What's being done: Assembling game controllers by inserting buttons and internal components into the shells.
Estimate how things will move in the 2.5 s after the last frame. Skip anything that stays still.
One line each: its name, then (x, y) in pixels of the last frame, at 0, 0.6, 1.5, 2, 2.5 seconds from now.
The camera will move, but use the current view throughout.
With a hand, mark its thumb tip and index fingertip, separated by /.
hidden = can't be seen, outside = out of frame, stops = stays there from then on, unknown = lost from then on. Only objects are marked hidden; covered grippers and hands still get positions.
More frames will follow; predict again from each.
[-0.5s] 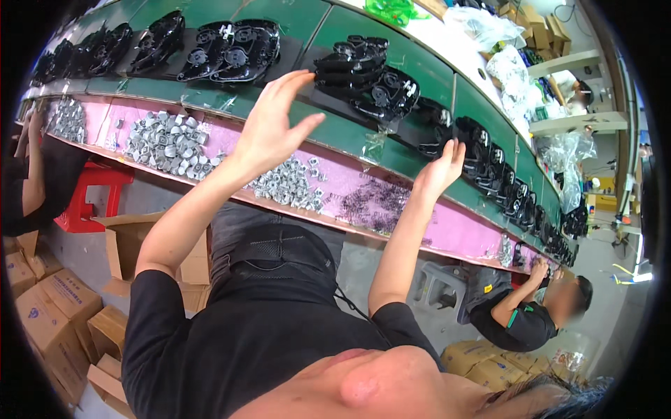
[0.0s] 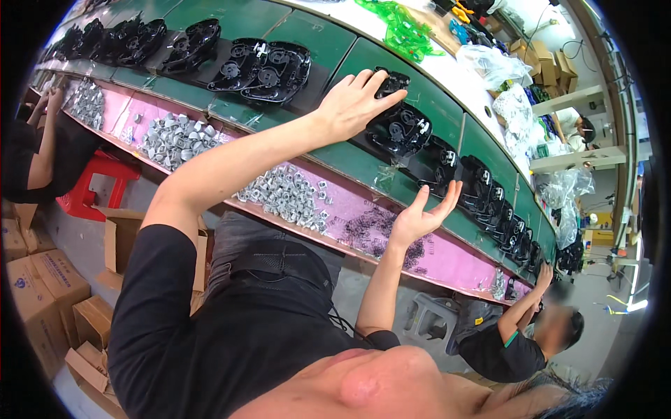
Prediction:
stack of black controller shells: (382, 92) (404, 53) (378, 4) (362, 7) (362, 7)
glossy black controller shell: (277, 72) (277, 72) (277, 72) (277, 72) (307, 101)
left hand: (363, 113)/(404, 90) (393, 58)/(403, 30) (363, 22)/(381, 11) (311, 75)/(324, 33) (340, 70)/(330, 62)
right hand: (427, 187)/(456, 181) (402, 200)/(415, 187) (348, 155)/(369, 126) (349, 151)/(361, 135) (318, 117)/(307, 114)

